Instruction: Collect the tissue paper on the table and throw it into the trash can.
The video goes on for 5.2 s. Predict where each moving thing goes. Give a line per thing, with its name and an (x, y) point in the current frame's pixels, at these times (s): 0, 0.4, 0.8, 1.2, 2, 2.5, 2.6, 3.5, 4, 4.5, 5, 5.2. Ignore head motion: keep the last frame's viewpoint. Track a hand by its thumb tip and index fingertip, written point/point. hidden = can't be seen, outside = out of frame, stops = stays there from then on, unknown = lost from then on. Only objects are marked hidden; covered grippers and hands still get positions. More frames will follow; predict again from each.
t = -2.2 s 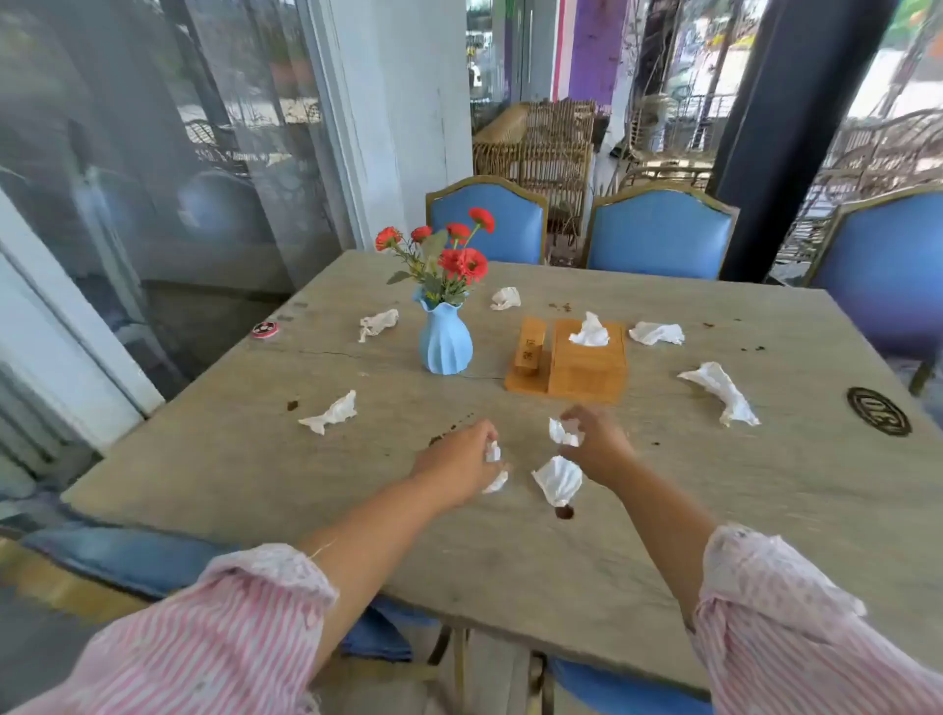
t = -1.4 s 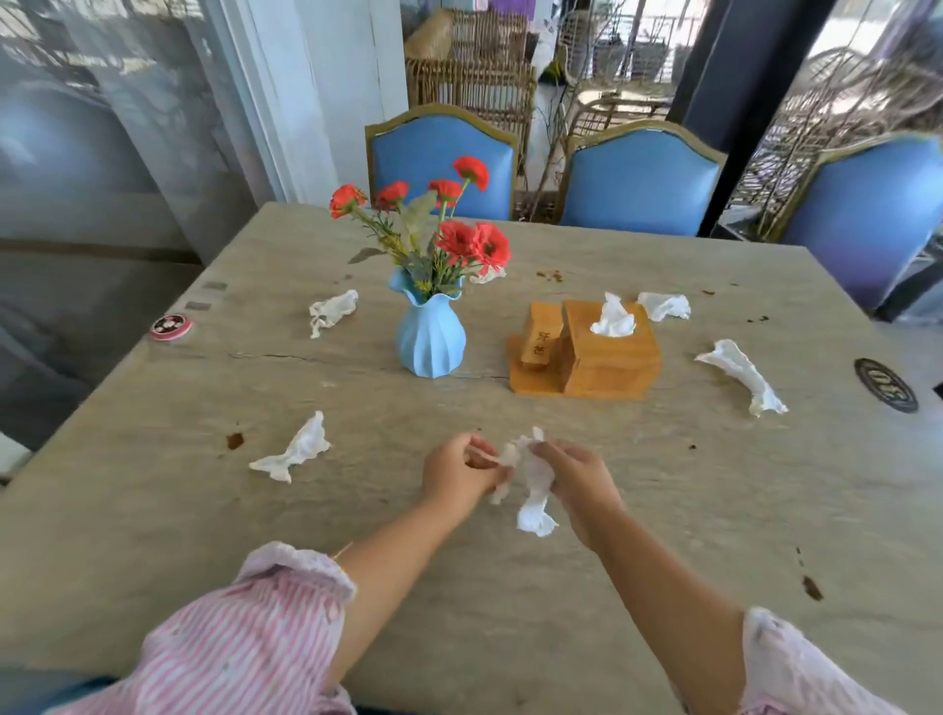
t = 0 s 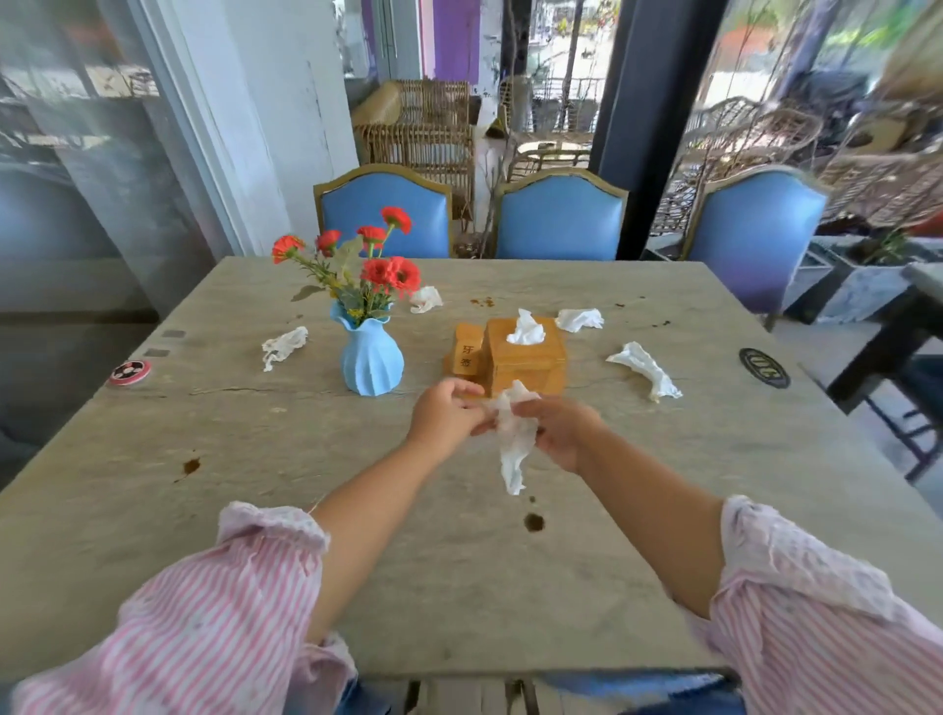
crumpled white tissue: (514, 433) (805, 471) outside outside (896, 473) (781, 519) (788, 520) hidden hidden hidden hidden hidden
left hand: (496, 411)/(485, 395) (764, 447)/(725, 438) outside/(911, 470) outside (877, 476)/(847, 473) (786, 522)/(763, 519) (792, 521)/(768, 519) outside (905, 529)/(866, 540) (542, 555)/(504, 550) (351, 433)/(334, 423) (313, 388)/(299, 372)
right hand: (510, 412)/(505, 406) (802, 446)/(803, 434) outside outside (886, 459)/(883, 455) (780, 509)/(770, 508) (784, 510)/(774, 508) outside (817, 514)/(800, 521) (533, 505)/(529, 514) (422, 424)/(415, 426) (411, 399)/(404, 399)

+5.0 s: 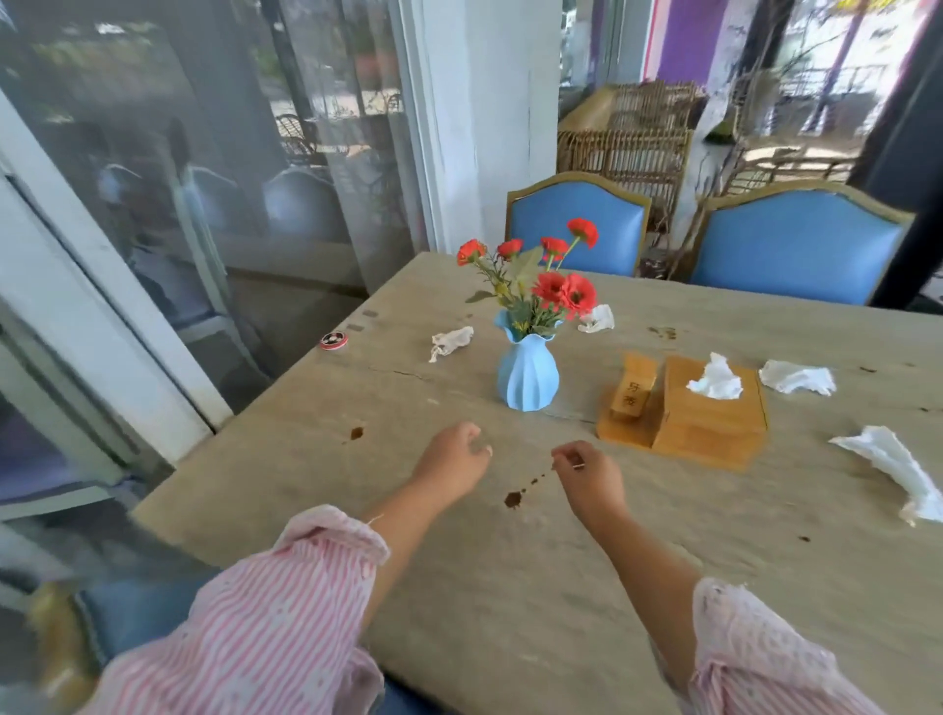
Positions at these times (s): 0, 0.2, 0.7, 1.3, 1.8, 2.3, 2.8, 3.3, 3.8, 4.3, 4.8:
crumpled white tissue: (451, 341) (451, 341) (460, 340) (564, 422) (729, 498) outside outside outside outside outside outside
long crumpled white tissue: (893, 466) (893, 466) (893, 466) (893, 466) (893, 466) (893, 466) (893, 466) (893, 466) (894, 465) outside outside
left hand: (486, 446)/(473, 430) (463, 390)/(454, 371) (451, 354)/(451, 341) (562, 430)/(560, 423) (696, 502)/(684, 490) outside outside outside (939, 494)/(901, 476) outside outside
right hand: (560, 457)/(552, 456) (554, 426)/(547, 423) (549, 401)/(542, 393) (566, 409)/(559, 408) (734, 489)/(725, 488) outside outside outside outside outside outside

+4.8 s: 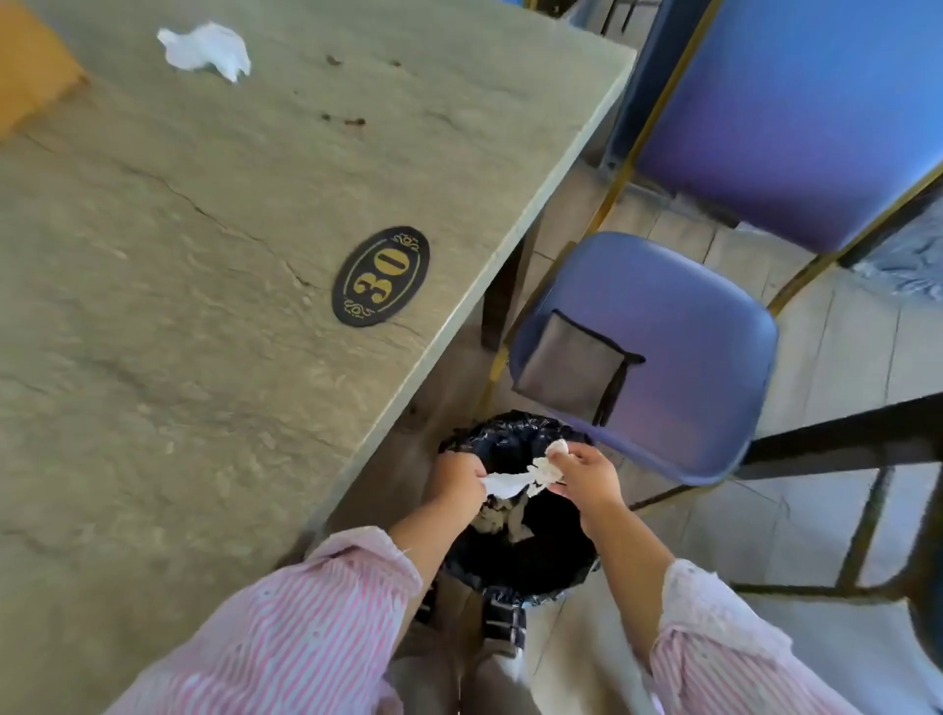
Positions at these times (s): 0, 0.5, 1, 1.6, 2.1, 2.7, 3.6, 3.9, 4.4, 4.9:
crumpled white tissue: (547, 467) (526, 490) hidden hidden hidden hidden hidden hidden hidden hidden
crumpled white tissue: (206, 49) (206, 49) (206, 49) (206, 49) (200, 34) outside outside (249, 10) (531, 299) (553, 493)
small crumpled white tissue: outside outside outside outside outside outside outside (206, 0) (472, 293) (522, 472)
left hand: (471, 482)/(479, 482) (495, 496)/(489, 492) (526, 434)/(522, 426) (152, 107)/(159, 114) outside outside outside (181, 5)/(186, 9) (459, 324)/(448, 297) (505, 482)/(514, 478)
right hand: (552, 450)/(552, 449) (534, 490)/(539, 483) (579, 342)/(560, 337) (229, 51)/(211, 43) (216, 23)/(209, 24) outside outside (258, 27)/(258, 27) (547, 307)/(532, 312) (567, 499)/(561, 497)

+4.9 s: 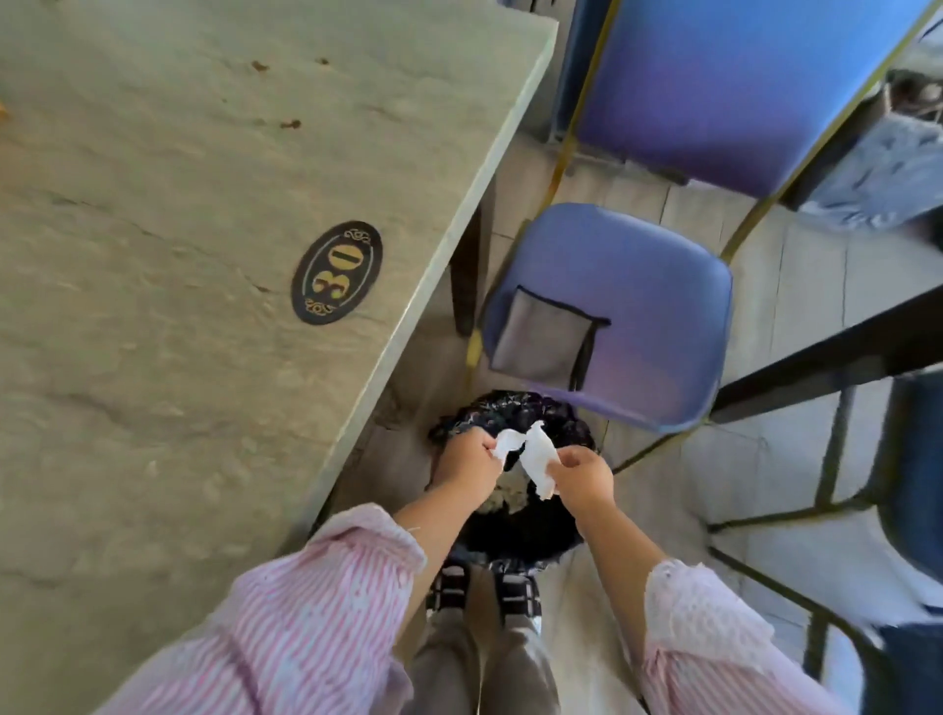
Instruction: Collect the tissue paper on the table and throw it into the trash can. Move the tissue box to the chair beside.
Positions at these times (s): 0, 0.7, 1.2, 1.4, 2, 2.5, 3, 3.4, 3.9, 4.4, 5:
left hand: (491, 456)/(500, 450) (508, 472)/(503, 467) (450, 433)/(448, 413) (211, 433)/(217, 403) outside outside outside outside outside outside outside
right hand: (553, 462)/(547, 461) (539, 465)/(540, 461) (491, 354)/(481, 352) (268, 330)/(275, 332) outside outside outside outside outside outside outside

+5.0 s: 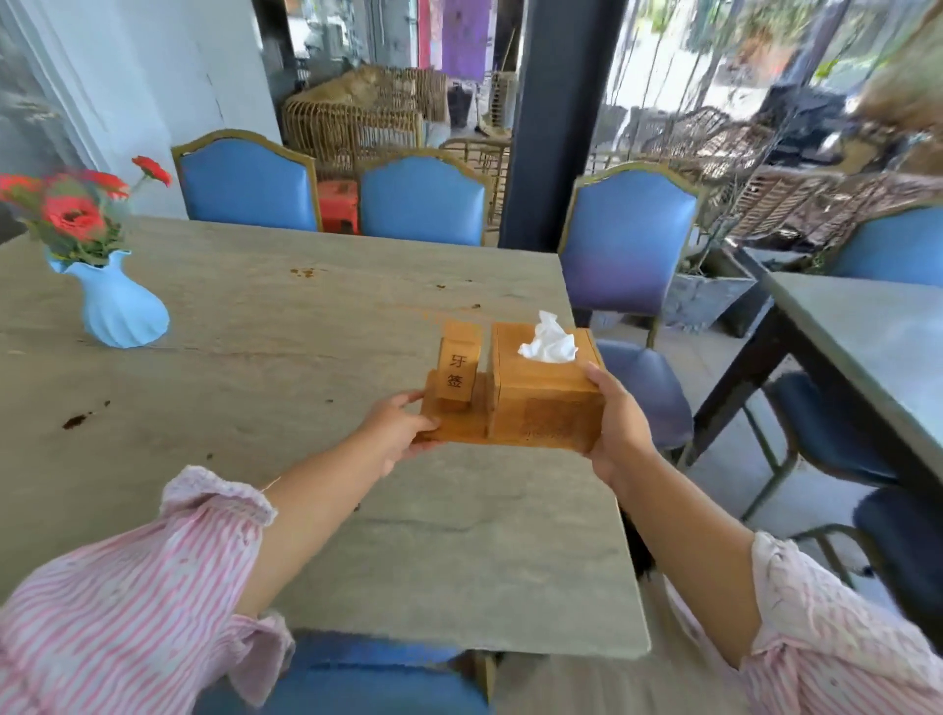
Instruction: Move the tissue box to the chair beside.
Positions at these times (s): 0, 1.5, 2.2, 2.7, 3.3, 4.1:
wooden tissue box: (525, 389) (673, 328) (636, 334) stops
left hand: (439, 425)/(429, 393) (627, 345)/(613, 345) (607, 351)/(595, 349) (600, 366)/(596, 355) (642, 352)/(631, 351) (680, 444)/(647, 445)
right hand: (582, 366)/(576, 372) (711, 316)/(708, 325) (659, 327)/(656, 334) (659, 336)/(657, 340) (678, 342)/(671, 343) (674, 419)/(652, 423)

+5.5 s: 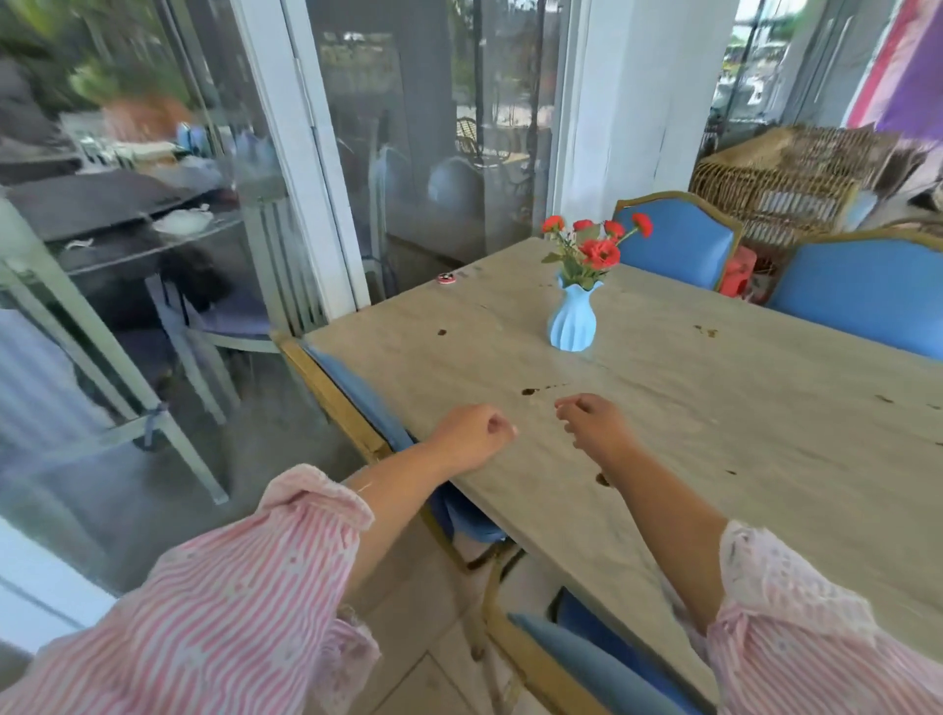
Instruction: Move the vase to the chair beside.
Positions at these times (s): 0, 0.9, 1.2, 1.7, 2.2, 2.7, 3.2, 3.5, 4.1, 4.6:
blue vase with red flowers: (573, 318) (573, 318) (572, 318) (581, 325) (708, 392) outside outside outside outside outside
left hand: (518, 423)/(508, 424) (518, 354)/(518, 340) (515, 364)/(521, 348) (513, 362)/(517, 346) (628, 379)/(621, 377) outside/(942, 605) outside outside outside outside
right hand: (561, 405)/(553, 408) (556, 318)/(602, 313) (549, 315)/(592, 310) (556, 322)/(602, 319) (673, 379)/(745, 381) outside outside outside outside outside

